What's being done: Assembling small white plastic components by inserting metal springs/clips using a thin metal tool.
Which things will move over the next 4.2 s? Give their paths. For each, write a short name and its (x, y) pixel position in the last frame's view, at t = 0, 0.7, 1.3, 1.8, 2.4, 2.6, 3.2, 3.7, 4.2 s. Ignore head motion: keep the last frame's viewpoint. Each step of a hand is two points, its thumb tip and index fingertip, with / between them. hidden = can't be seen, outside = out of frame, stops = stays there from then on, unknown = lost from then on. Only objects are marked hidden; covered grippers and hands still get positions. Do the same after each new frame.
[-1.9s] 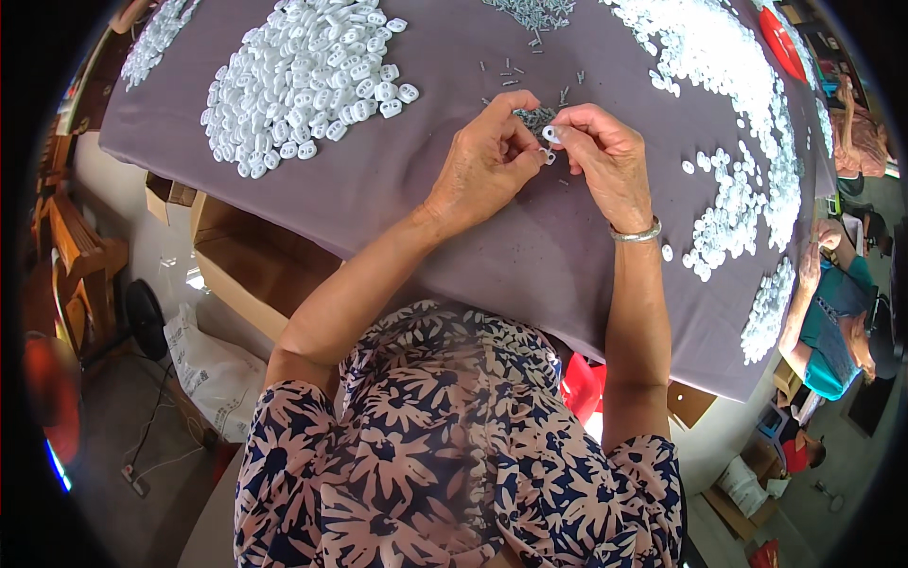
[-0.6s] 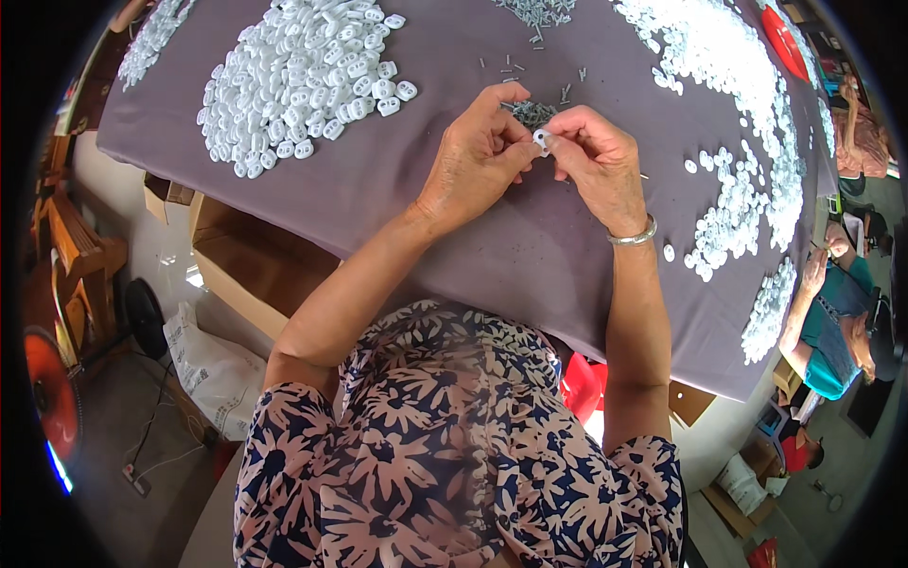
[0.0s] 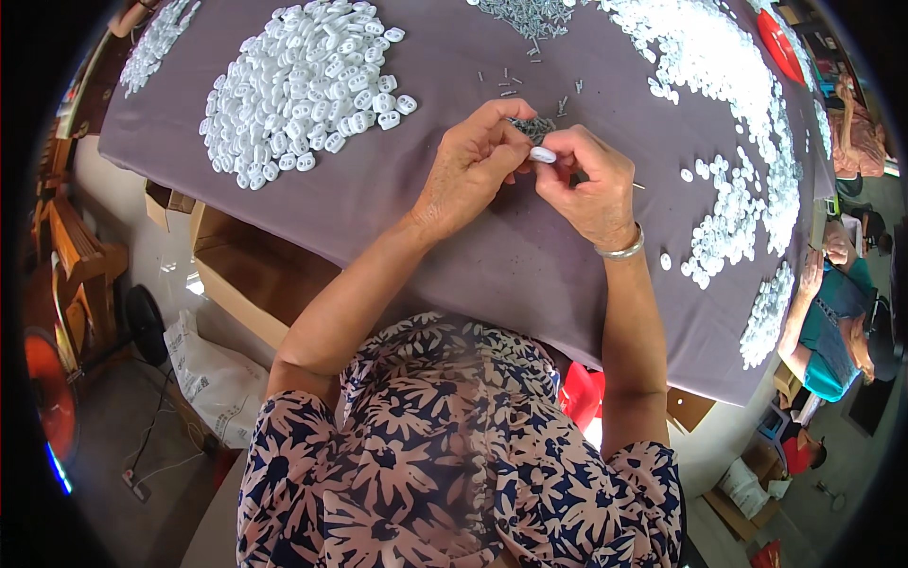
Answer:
small white plastic insert: (522, 197) (501, 235) (501, 235) (501, 235) hidden hidden hidden hidden hidden
white oval plastic shell: (542, 155) (493, 244) (493, 244) (493, 244) (496, 231) (514, 220) (561, 200) (564, 167) (564, 178)
left hand: (524, 147)/(532, 121) (514, 132)/(523, 130) (447, 183)/(457, 166) (457, 215)/(468, 192) (470, 229)/(509, 180) (491, 227)/(524, 164) (549, 200)/(565, 155) (557, 172)/(552, 133) (554, 167)/(560, 135)
right hand: (546, 157)/(547, 144) (544, 158)/(550, 157) (514, 243)/(523, 216) (499, 246)/(517, 230) (505, 229)/(519, 221) (520, 221)/(532, 214) (563, 180)/(547, 200) (551, 178)/(566, 147) (552, 179)/(562, 157)

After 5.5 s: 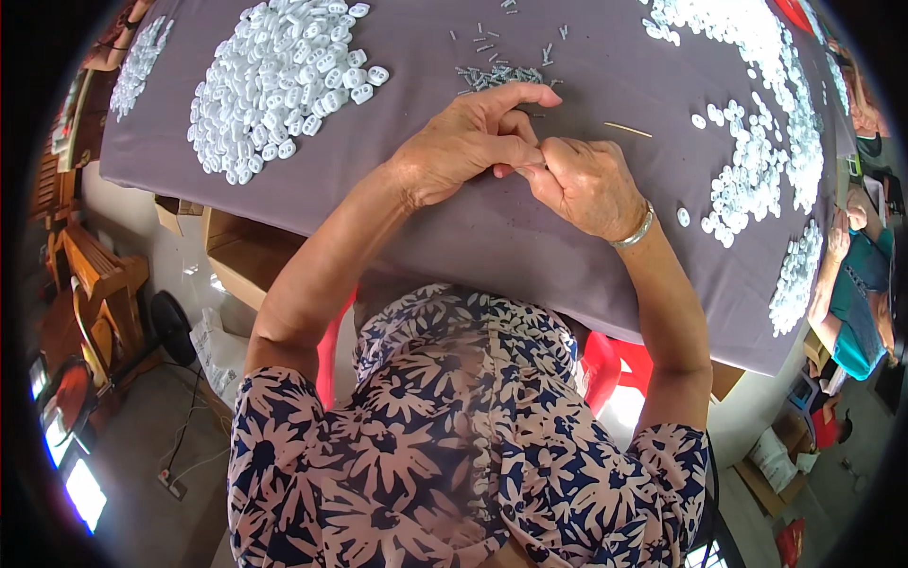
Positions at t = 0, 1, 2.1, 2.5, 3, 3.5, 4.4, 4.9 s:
small white plastic insert: hidden hidden hidden hidden (525, 108) (521, 114) (513, 116) (490, 124)
left hand: (542, 157)/(558, 110) (305, 74)/(303, 56) (463, 126)/(464, 112) (468, 125)/(467, 106) (515, 118)/(508, 66) (513, 117)/(510, 71) (503, 120)/(501, 79) (481, 127)/(469, 76)
right hand: (524, 170)/(557, 171) (683, 136)/(688, 131) (721, 177)/(724, 175) (624, 107)/(616, 98) (539, 105)/(536, 85) (535, 115)/(529, 97) (523, 125)/(525, 115) (592, 74)/(591, 68)

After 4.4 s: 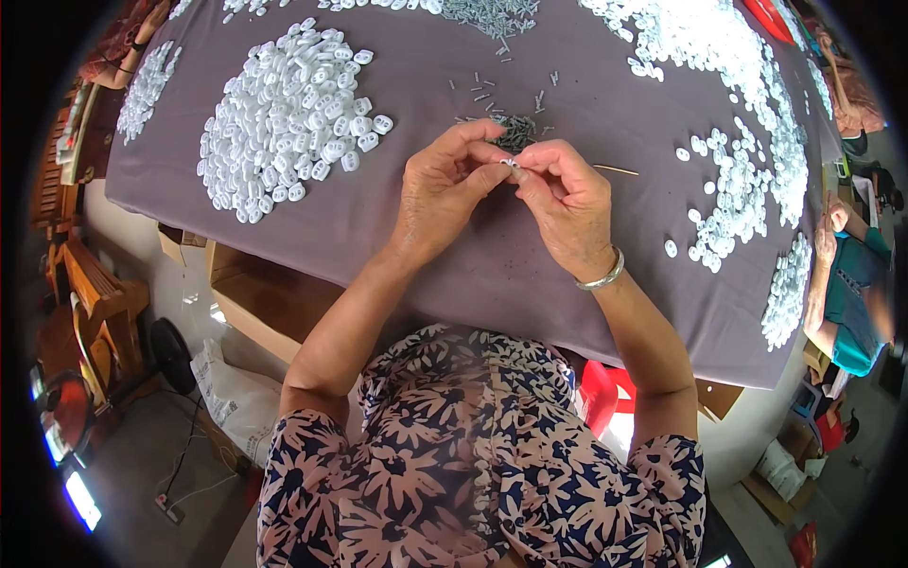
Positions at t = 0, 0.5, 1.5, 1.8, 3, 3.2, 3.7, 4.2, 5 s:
small white plastic insert: (509, 163) (488, 171) (514, 160) (535, 151) (538, 157) (539, 156) (519, 148) stops
small metal spring: hidden hidden (546, 130) (538, 141) (533, 150) (533, 151) hidden hidden (519, 144)
left hand: (500, 167)/(498, 128) (480, 174)/(468, 125) (502, 163)/(488, 122) (527, 152)/(516, 113) (527, 155)/(522, 113) (527, 155)/(522, 114) (516, 152)/(500, 114) stops
right hand: (518, 171)/(520, 162) (582, 118)/(581, 113) (556, 111)/(548, 113) (551, 129)/(546, 129) (542, 138)/(535, 142) (541, 138)/(536, 140) (530, 137)/(529, 138) (531, 135)/(534, 135) (648, 147)/(648, 146)

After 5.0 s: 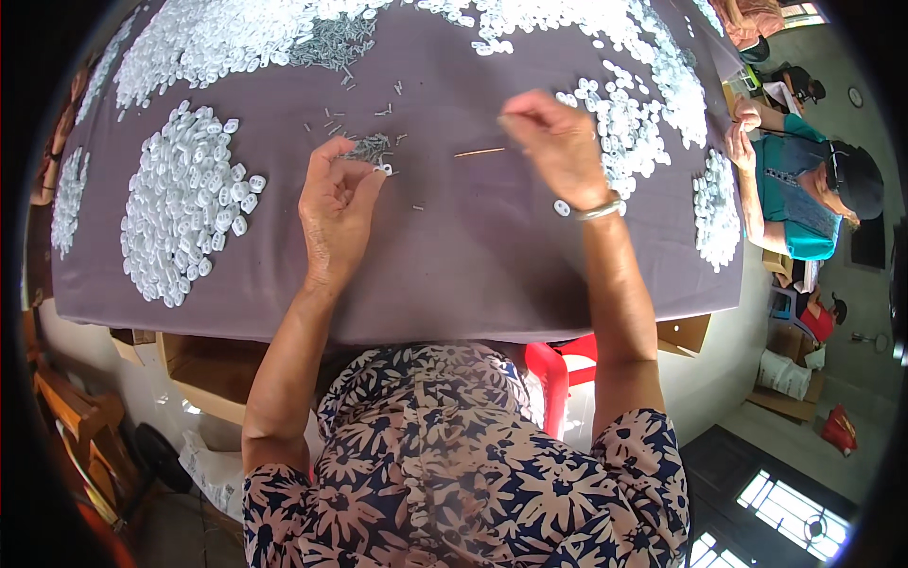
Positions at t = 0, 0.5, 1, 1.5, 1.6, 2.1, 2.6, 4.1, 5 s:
small white plastic insert: (384, 169) (388, 172) (393, 165) (392, 196) (394, 196) (393, 196) (394, 195) hidden hidden
small metal spring: (380, 162) (383, 170) (386, 179) (389, 188) hidden hidden hidden hidden hidden
white oval plastic shell: hidden hidden hidden (392, 161) (387, 167) (388, 171) (389, 174) (393, 186) (398, 195)
left hand: (378, 176)/(356, 147) (379, 177)/(360, 147) (386, 172)/(365, 145) (384, 202)/(363, 167) (386, 201)/(363, 165) (384, 199)/(364, 163) (385, 199)/(366, 161) (384, 200)/(370, 162) (392, 197)/(383, 165)
right hand: (507, 120)/(507, 119) (594, 132)/(595, 122) (583, 135)/(592, 133) (399, 153)/(390, 155) (395, 157)/(385, 159) (396, 162)/(387, 164) (394, 167)/(388, 166) (397, 205)/(389, 186) (392, 212)/(396, 189)

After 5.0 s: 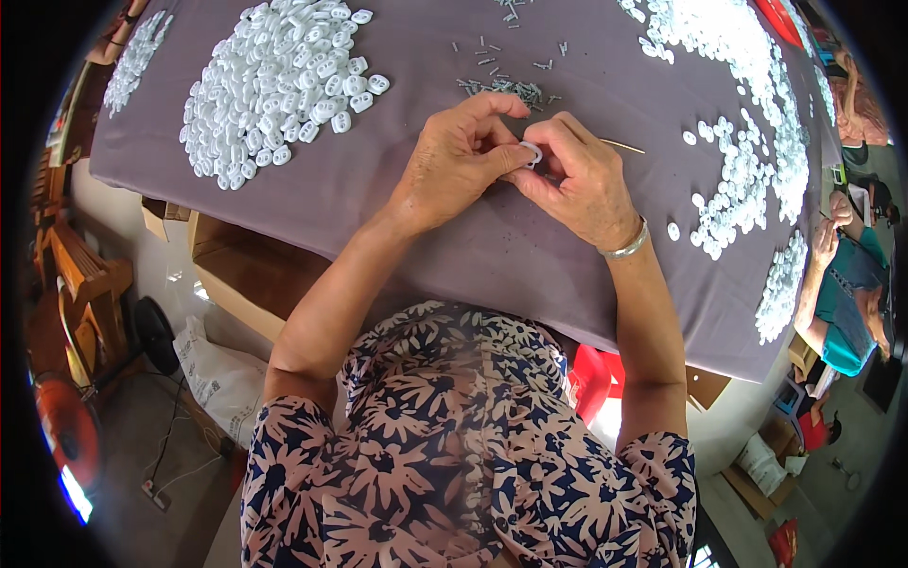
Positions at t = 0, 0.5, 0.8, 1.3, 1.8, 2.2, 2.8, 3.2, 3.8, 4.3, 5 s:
white oval plastic shell: (532, 153) (531, 167) (534, 172) (530, 181) (514, 155) hidden hidden hidden hidden hidden hidden
small white plastic insert: hidden hidden hidden hidden hidden hidden hidden (716, 203) (558, 121) (529, 145) (531, 153)
left hand: (527, 153)/(526, 117) (522, 157)/(540, 131) (521, 160)/(544, 136) (516, 167)/(542, 140) (489, 146)/(499, 114) (281, 81)/(276, 63) (441, 109)/(433, 160) (452, 118)/(443, 169) (518, 137)/(523, 123) (513, 131)/(514, 125) (523, 154)/(525, 120)
right hand: (518, 167)/(535, 147) (510, 179)/(541, 164) (507, 185)/(541, 173) (516, 182)/(540, 185) (504, 189)/(547, 177) (500, 179)/(535, 183) (699, 208)/(705, 204) (693, 186)/(699, 187) (571, 119)/(577, 97) (545, 141)/(537, 128) (541, 156)/(537, 146)

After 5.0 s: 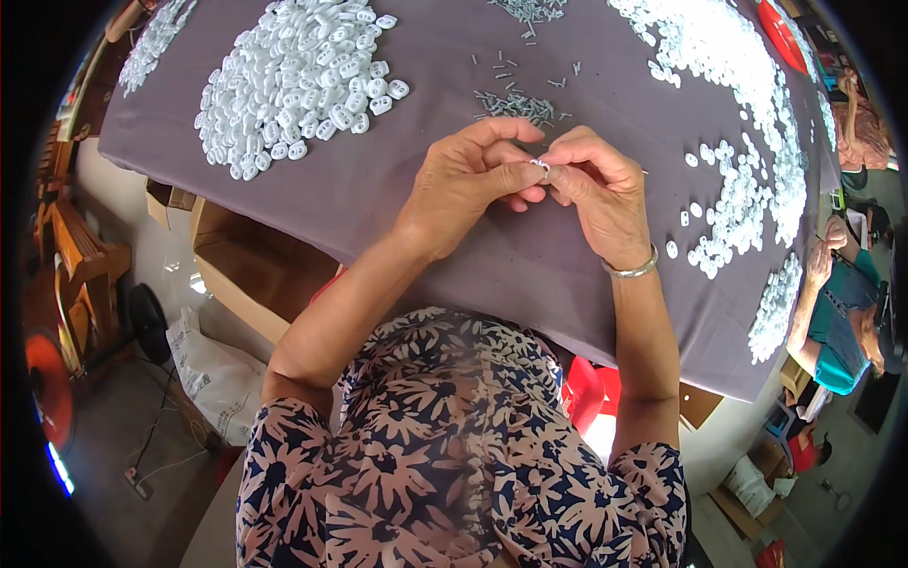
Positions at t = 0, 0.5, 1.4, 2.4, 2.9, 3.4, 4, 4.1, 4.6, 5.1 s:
small white plastic insert: (541, 166) (525, 182) (497, 170) (538, 163) (541, 164) (539, 164) (532, 164) (530, 164) (524, 164) (538, 165)
small metal spring: hidden hidden hidden (548, 150) (539, 156) (536, 160) (531, 158) (530, 157) (526, 155) (540, 155)
left hand: (534, 166)/(537, 134) (514, 192)/(515, 148) (488, 173)/(487, 132) (531, 165)/(525, 123) (532, 165)/(524, 120) (535, 167)/(518, 119) (522, 168)/(502, 120) (520, 167)/(500, 117) (518, 169)/(506, 120) (527, 166)/(519, 117)
right hand: (550, 170)/(547, 160) (532, 185)/(528, 182) (585, 143)/(578, 142) (562, 145)/(557, 142) (551, 145)/(543, 147) (545, 150)/(544, 152) (527, 158)/(539, 156) (542, 159)/(548, 153) (708, 201)/(709, 196) (698, 205)/(703, 204)

